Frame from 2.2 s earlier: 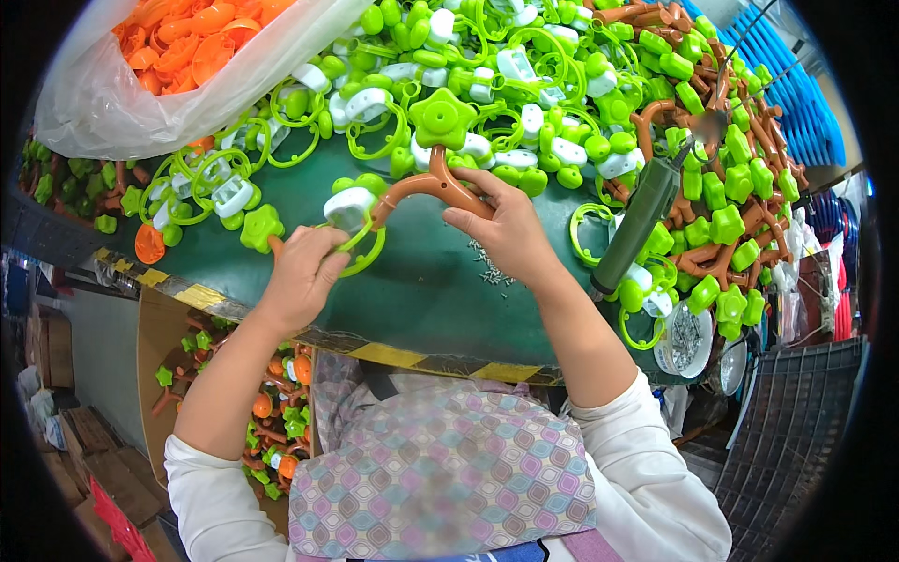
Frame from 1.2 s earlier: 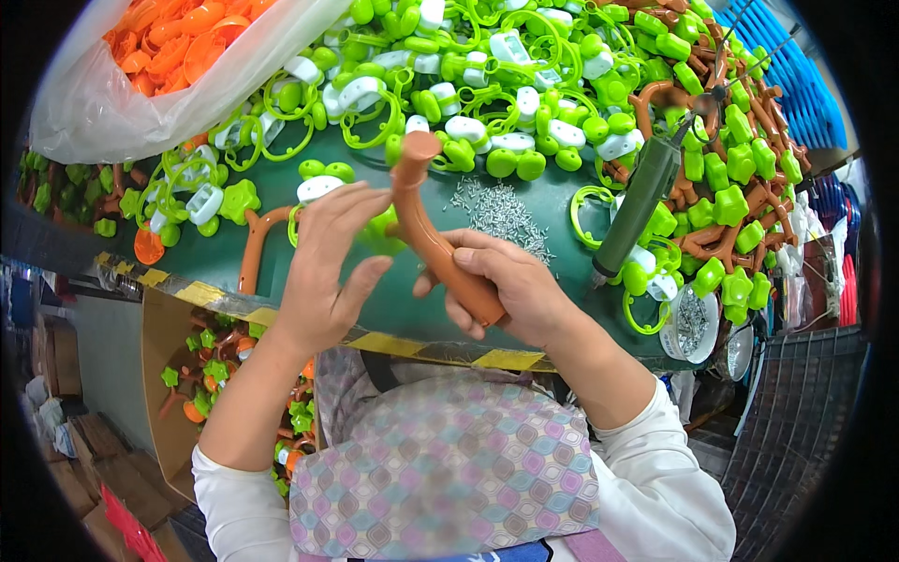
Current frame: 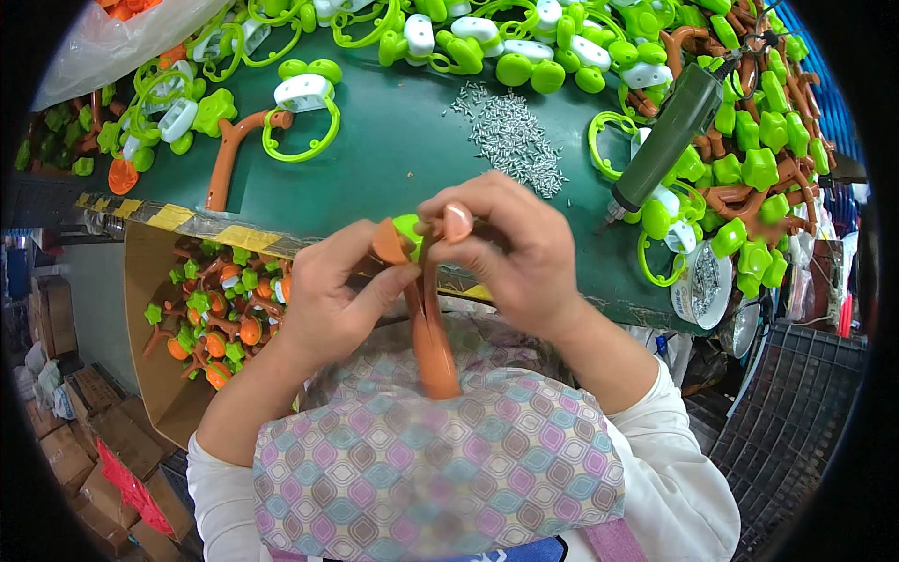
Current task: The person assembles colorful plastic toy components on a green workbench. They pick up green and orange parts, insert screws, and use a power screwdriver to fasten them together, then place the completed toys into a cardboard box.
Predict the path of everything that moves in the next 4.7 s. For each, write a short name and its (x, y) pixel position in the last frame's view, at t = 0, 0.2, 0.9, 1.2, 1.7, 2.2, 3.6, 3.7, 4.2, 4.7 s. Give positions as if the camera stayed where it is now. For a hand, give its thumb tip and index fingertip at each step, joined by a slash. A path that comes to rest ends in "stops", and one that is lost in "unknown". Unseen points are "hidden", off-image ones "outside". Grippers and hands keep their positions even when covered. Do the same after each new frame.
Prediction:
brown branch with green star: (424, 302) (423, 302) (423, 308) (432, 309) (433, 319) (431, 321) (424, 326) (426, 326) (433, 343) (374, 328)
left hand: (412, 272)/(407, 249) (412, 269)/(405, 246) (418, 281)/(412, 261) (416, 296)/(410, 272) (414, 317)/(416, 275) (428, 292)/(415, 272) (412, 341)/(412, 294) (413, 346)/(412, 298) (414, 343)/(423, 270) (362, 355)/(383, 299)
right hand: (429, 252)/(433, 211) (420, 249)/(417, 209) (430, 289)/(432, 248) (427, 333)/(425, 310) (440, 340)/(428, 313) (454, 294)/(451, 274) (436, 358)/(426, 335) (438, 359)/(427, 335) (429, 359)/(412, 350) (425, 360)/(387, 321)

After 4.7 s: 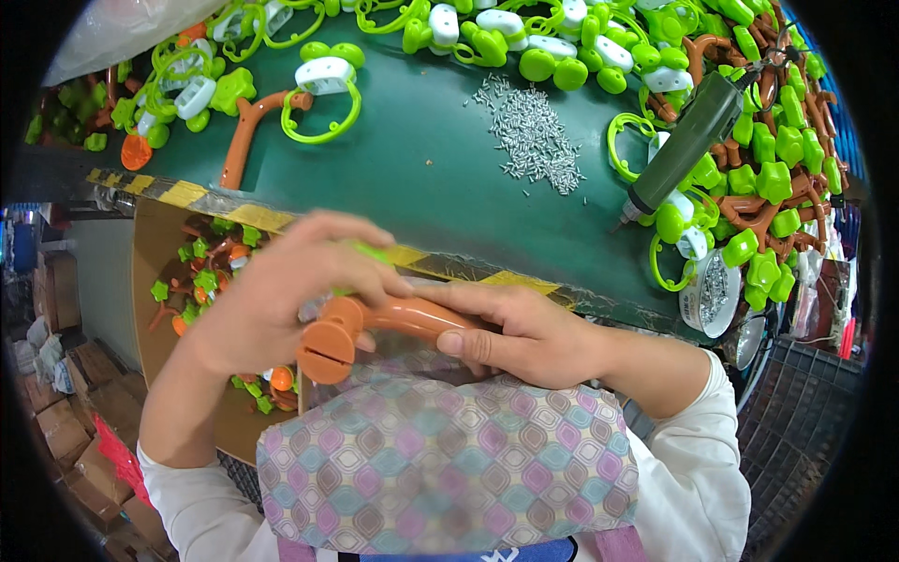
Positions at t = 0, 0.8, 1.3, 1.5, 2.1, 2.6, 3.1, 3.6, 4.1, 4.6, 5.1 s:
brown branch with green star: (386, 312) (393, 337) (408, 345) (397, 352) (405, 354) (401, 318) (431, 225) (444, 215) stops
dark green power screwdriver: (684, 145) (684, 145) (684, 145) (684, 145) (684, 145) (684, 145) (684, 145) (672, 133) (696, 160) (589, 179) (558, 224)
left hand: (373, 338)/(399, 283) (410, 365)/(413, 325) (419, 367)/(426, 332) (419, 373)/(426, 339) (426, 371)/(430, 336) (412, 331)/(421, 296) (409, 258)/(404, 231) (416, 238)/(416, 212) (422, 235)/(420, 213) stops
right hand: (436, 347)/(399, 306) (431, 339)/(413, 353) (431, 347)/(415, 354) (426, 352)/(410, 356) (438, 350)/(424, 353) (443, 333)/(431, 303) (629, 180)/(683, 154) (731, 104)/(643, 80) (804, 188)/(672, 72) (586, 312)/(453, 146) (433, 235)/(431, 189)

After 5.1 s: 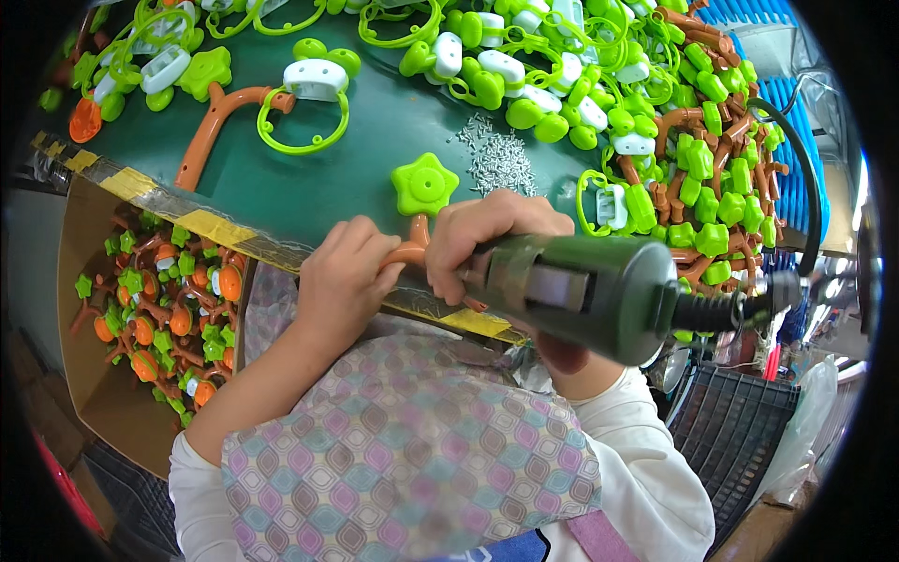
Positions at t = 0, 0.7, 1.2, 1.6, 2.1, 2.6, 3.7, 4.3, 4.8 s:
brown branch with green star: (417, 244) (420, 248) (430, 221) (413, 228) (388, 237) (396, 198) (419, 142) (412, 148) (412, 162)
brown branch with green star: (221, 105) (221, 105) (221, 105) (221, 105) (221, 105) (221, 105) (221, 105) (207, 156) (217, 153)
green ring with white eye piece: (309, 97) (309, 97) (309, 97) (309, 97) (309, 97) (309, 97) (308, 109) (308, 138) (315, 143)
dark green power screwdriver: (569, 288) (639, 256) (681, 252) (670, 272) (658, 281) (638, 235) stops
left hand: (392, 264)/(389, 249) (395, 266)/(394, 251) (416, 226)/(403, 234) (393, 246)/(396, 223) (372, 254)/(378, 230) (368, 205)/(380, 201) (291, 176)/(292, 160) (313, 209)/(320, 190) (256, 168)/(265, 136)
right hand: (460, 291)/(444, 236) (716, 304)/(548, 123) (721, 250)/(670, 202) (715, 291)/(666, 222) (685, 302)/(619, 219) (648, 228)/(686, 233) (415, 179)/(398, 124) (393, 182)/(395, 131) (345, 200)/(351, 184)

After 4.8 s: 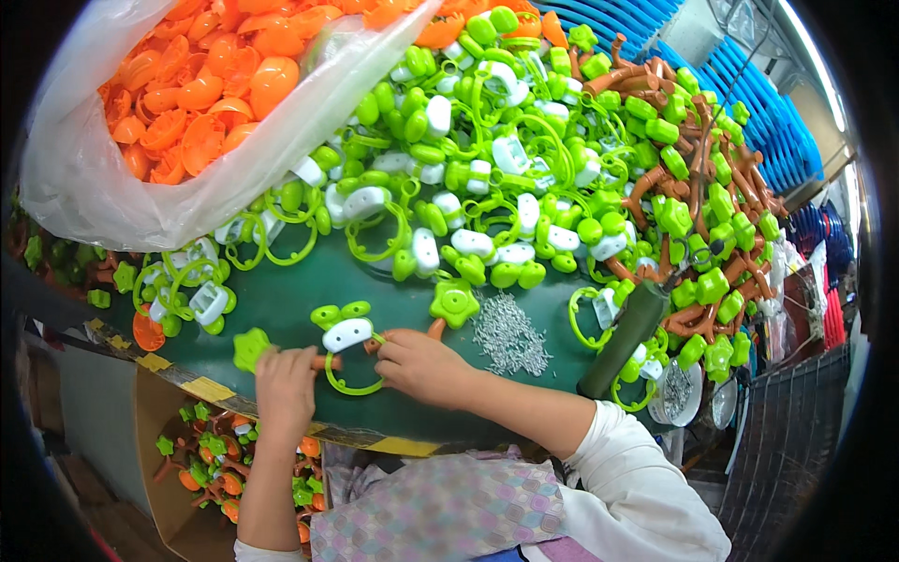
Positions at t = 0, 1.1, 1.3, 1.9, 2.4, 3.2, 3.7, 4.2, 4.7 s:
brown branch with green star: (433, 334) (450, 361) (450, 361) (450, 361) (450, 361) (450, 361) (454, 348) (467, 360) (445, 386)
brown branch with green star: (278, 365) (275, 367) (273, 371) (273, 371) (273, 371) (273, 371) (290, 404) (277, 395) (279, 406)
green ring with white eye piece: (351, 348) (354, 341) (355, 342) (355, 342) (355, 342) (361, 344) (358, 366) (356, 397) (355, 378)
orange half shell: hidden hidden (253, 82) (303, 357) (319, 360) (367, 377) (363, 391) (361, 411) (356, 403)
orange half shell: hidden (281, 76) (265, 60) (359, 307) (416, 249) (388, 323) (388, 323) (388, 323) (397, 319)
left hand: (312, 373)/(311, 350) (329, 366)/(322, 330) (310, 346)/(289, 310) (253, 352)/(308, 309) (265, 351)/(319, 317) (360, 408)/(355, 397) (354, 407)/(351, 375) (349, 412)/(334, 375) (346, 416)/(341, 381)
right hand: (388, 383)/(388, 372) (278, 54)/(289, 25) (278, 97)/(288, 64) (407, 302)/(382, 287) (435, 278)/(433, 242) (399, 409)/(396, 398) (411, 388)/(394, 365) (304, 392)/(303, 370) (413, 322)/(401, 279)

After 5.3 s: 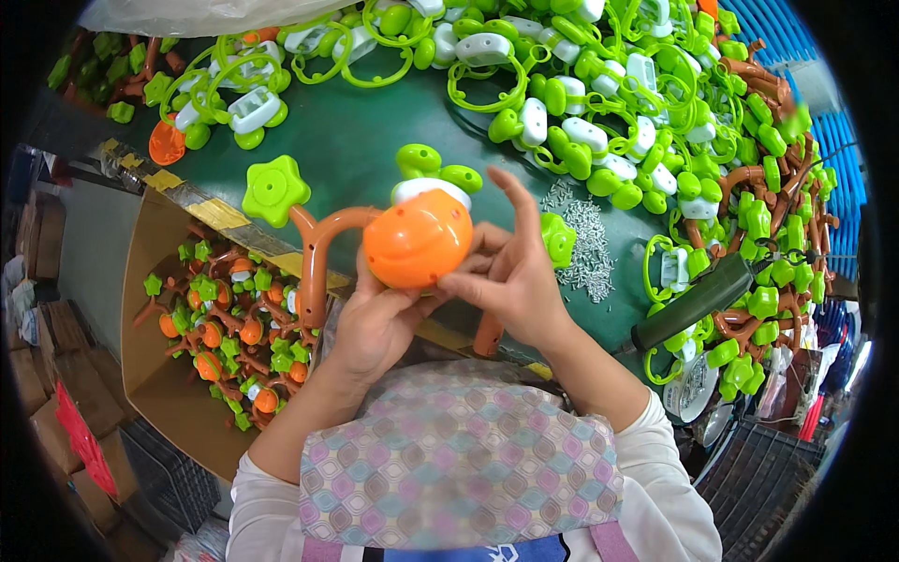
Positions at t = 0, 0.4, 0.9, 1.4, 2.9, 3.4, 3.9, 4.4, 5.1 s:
brown branch with green star: (513, 281) (508, 283) (495, 323) (472, 333) (487, 327) (503, 327) stops
brown branch with green star: (315, 235) (316, 241) (318, 198) (376, 165) (418, 159) (422, 159) (421, 162) (420, 165) (410, 166)
green ring with white eye piece: (428, 201) (442, 214) (450, 195) (453, 227) (482, 230) (487, 234) (487, 235) (487, 236) (480, 236)
dark green power screwdriver: (690, 305) (690, 305) (690, 305) (690, 305) (690, 305) (715, 297) (675, 255) (668, 244) (673, 270)
orange half shell: (417, 240) (428, 262) (425, 251) (435, 249) (464, 239) (474, 243) stops
left hand: (412, 281)/(395, 221) (426, 299)/(405, 227) (420, 251)/(409, 211) (425, 231)/(423, 210) (455, 231)/(440, 208) (462, 240)/(446, 207) (461, 244)/(447, 208) (457, 244)/(447, 208) (450, 242)/(439, 208)
right hand: (442, 281)/(461, 199) (457, 303)/(447, 227) (465, 298)/(450, 214) (554, 260)/(562, 235) (683, 313)/(715, 305) (727, 296)/(710, 247) (675, 235)/(678, 182) (659, 207)/(663, 174) (725, 282)/(679, 185)

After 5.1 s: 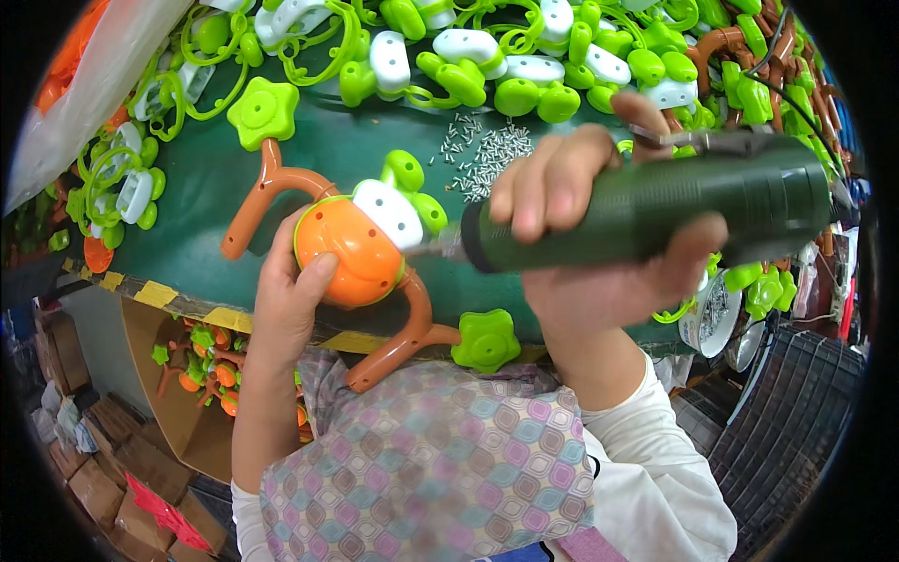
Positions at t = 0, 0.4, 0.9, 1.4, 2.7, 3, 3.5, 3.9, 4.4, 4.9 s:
brown branch with green star: (420, 332) (417, 335) (413, 322) (409, 321) (407, 323) (404, 321) (410, 320) stops
brown branch with green star: (271, 180) (275, 175) (273, 162) (264, 163) (260, 162) (258, 162) (263, 163) stops
green ring with white eye piece: (384, 218) (386, 209) (383, 200) (374, 200) (370, 198) (367, 196) (376, 195) (355, 181) stops
dark green power screwdriver: (639, 211) (589, 363) (665, 261) (664, 195) (627, 173) (616, 169) (626, 159) (475, 67) (294, 68) (139, 235)
orange half shell: (348, 251) (353, 247) (347, 232) (342, 229) stops
left hand: (331, 251)/(328, 205) (342, 238)/(338, 201) (335, 220)/(333, 190) (358, 256)/(338, 215) (360, 259)/(352, 242) (364, 257)/(351, 236) (344, 240)/(330, 226) (347, 238)/(333, 226) (337, 237)/(331, 219) (382, 274)/(306, 203)
right hand: (731, 229)/(607, 69) (508, 472)/(402, 270) (753, 356)/(568, 75) (739, 246)/(602, 82) (790, 255)/outside (782, 288)/outside (776, 330)/outside (426, 173)/(333, 103) (717, 448)/(273, 16) (436, 535)/(224, 127)

